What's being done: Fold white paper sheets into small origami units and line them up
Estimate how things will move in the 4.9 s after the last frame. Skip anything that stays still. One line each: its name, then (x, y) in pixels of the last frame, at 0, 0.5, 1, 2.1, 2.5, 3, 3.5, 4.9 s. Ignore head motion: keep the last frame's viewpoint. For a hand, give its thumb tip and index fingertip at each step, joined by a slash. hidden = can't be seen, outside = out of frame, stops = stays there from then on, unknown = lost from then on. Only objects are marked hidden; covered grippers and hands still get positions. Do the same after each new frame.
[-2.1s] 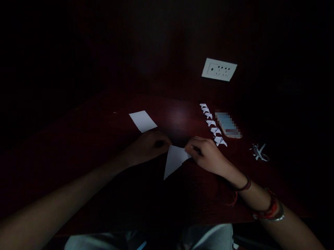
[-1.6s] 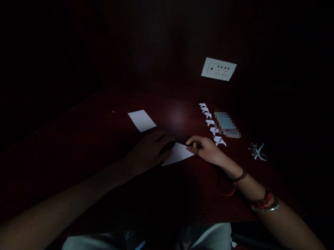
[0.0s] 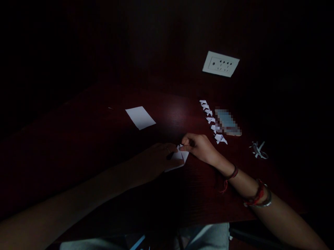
folded white origami paper: (178, 158) (182, 155) (182, 154) (183, 153) (182, 152) (185, 154) (182, 147) (189, 159)
right hand: (181, 149)/(184, 147) (180, 149)/(184, 149) (182, 148)/(181, 151) (187, 159)/(185, 153) (188, 159)/(185, 151) (195, 147)/(191, 141) (190, 155)/(188, 154) (192, 149)/(190, 149)

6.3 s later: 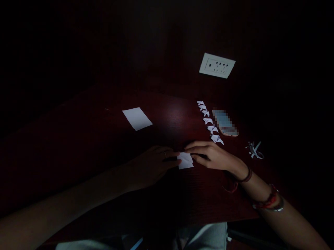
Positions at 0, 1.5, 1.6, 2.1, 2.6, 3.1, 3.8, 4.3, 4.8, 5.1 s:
folded white origami paper: (185, 160) (181, 160) (182, 160) (176, 151) (181, 151) (180, 152) (181, 145) (181, 146) (180, 151) (179, 155)
left hand: (168, 168)/(182, 163) (175, 153)/(177, 155) (176, 153)/(179, 155) (170, 146)/(169, 150) (181, 163)/(182, 149) (176, 153)/(182, 145) (173, 151)/(174, 149) (173, 152)/(183, 146) (175, 151)/(175, 152) (173, 169)/(177, 170)
right hand: (196, 157)/(185, 157) (187, 153)/(184, 154) (186, 153)/(183, 156) (200, 147)/(199, 149) (186, 150)/(182, 147) (185, 154)/(183, 153) (193, 145)/(187, 135) (186, 150)/(181, 141) (182, 154)/(181, 144) (182, 155)/(186, 146)

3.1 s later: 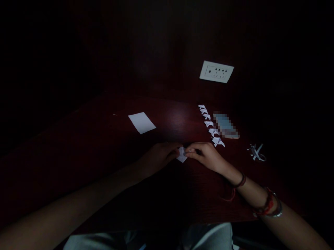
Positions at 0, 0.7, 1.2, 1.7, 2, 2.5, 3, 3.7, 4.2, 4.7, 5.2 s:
folded white origami paper: (182, 154) (182, 147) (183, 149) (182, 153) (181, 157) (183, 149) (181, 151) (181, 153) (184, 157) (182, 159) (182, 160)
left hand: (179, 155)/(184, 147) (175, 153)/(176, 151) (175, 154)/(185, 148) (177, 153)/(178, 154) (175, 170)/(179, 171) (176, 161)/(179, 145) (174, 149)/(179, 133) (175, 149)/(180, 134) (175, 153)/(178, 135) (172, 153)/(179, 147) (176, 150)/(176, 149)
right hand: (187, 156)/(185, 154) (194, 147)/(189, 138) (187, 152)/(183, 144) (184, 156)/(183, 146) (184, 157)/(188, 149) (193, 141)/(194, 141) (186, 139)/(188, 145) (185, 140)/(187, 149) (187, 146)/(179, 141) (185, 148)/(179, 148) (183, 151)/(179, 150)

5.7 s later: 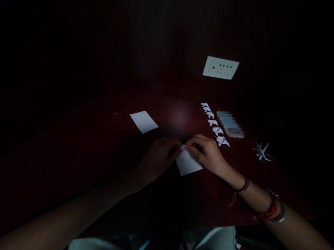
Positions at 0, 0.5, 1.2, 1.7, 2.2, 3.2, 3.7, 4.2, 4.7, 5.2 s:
folded white origami paper: (187, 161) (185, 164) (186, 160) (187, 158) (184, 151) (184, 151) (181, 152) (180, 153) (180, 157) (181, 158)
left hand: (181, 150)/(181, 148) (181, 149)/(182, 149) (180, 148)/(181, 147) (178, 153)/(186, 149) (174, 156)/(179, 157) (180, 155)/(183, 143) (176, 151)/(179, 137) (175, 150)/(181, 145) (178, 150)/(178, 153) (176, 150)/(177, 150)
right hand: (187, 147)/(186, 149) (187, 148)/(185, 149) (189, 151)/(188, 153) (188, 149)/(188, 144) (195, 153)/(194, 137) (191, 150)/(188, 131) (187, 151)/(185, 134) (185, 151)/(181, 142) (185, 152)/(179, 151) (186, 154)/(181, 145)

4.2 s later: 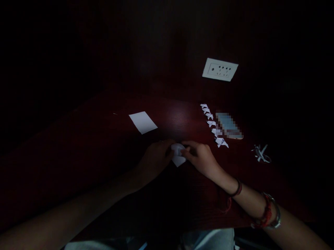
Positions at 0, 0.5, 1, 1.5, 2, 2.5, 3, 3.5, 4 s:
left hand: (173, 151)/(180, 146) (176, 150)/(177, 153) (174, 151)/(176, 151) (180, 152)/(180, 146) (179, 154)/(180, 138) (173, 156)/(180, 151) (168, 162)/(179, 157) (166, 165)/(180, 157) (164, 162)/(180, 155)
right hand: (183, 152)/(180, 143) (184, 152)/(178, 152) (185, 154)/(179, 146) (187, 148)/(185, 151) (188, 147)/(187, 149) (186, 160)/(178, 153) (186, 150)/(183, 153) (183, 147)/(182, 151) (184, 148)/(182, 150)

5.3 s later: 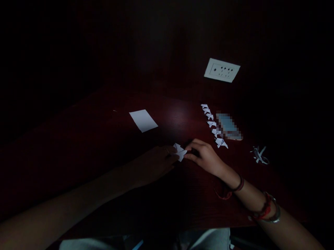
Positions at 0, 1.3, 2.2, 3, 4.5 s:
left hand: (175, 164)/(182, 157) (170, 166)/(182, 160) (172, 164)/(183, 159) (173, 173)/(184, 161) (169, 162)/(184, 158)
right hand: (186, 156)/(186, 153) (192, 165)/(189, 165) (190, 165)/(184, 153) (190, 157)/(187, 160) (195, 160)/(189, 161)

